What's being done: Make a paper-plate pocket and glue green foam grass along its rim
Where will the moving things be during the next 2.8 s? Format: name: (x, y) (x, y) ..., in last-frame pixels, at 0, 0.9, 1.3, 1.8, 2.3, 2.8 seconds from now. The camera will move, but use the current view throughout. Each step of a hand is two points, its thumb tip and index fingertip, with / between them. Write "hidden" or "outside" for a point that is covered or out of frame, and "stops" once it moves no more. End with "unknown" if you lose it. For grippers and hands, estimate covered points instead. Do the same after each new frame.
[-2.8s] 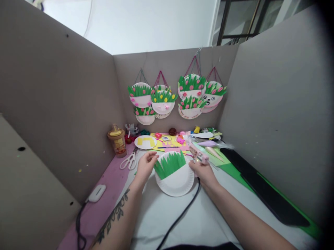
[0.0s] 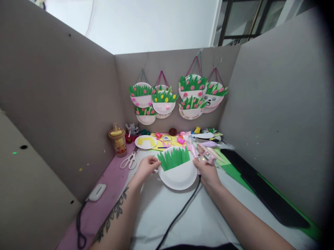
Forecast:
white paper-plate pocket with green grass: (177, 167) (176, 168) (176, 168) (175, 161) (179, 158) (178, 161)
left hand: (162, 162)/(158, 163) (156, 159)/(155, 161) (156, 159)/(155, 160) (161, 165)/(161, 163) (136, 162)/(137, 162) (146, 167)/(146, 165)

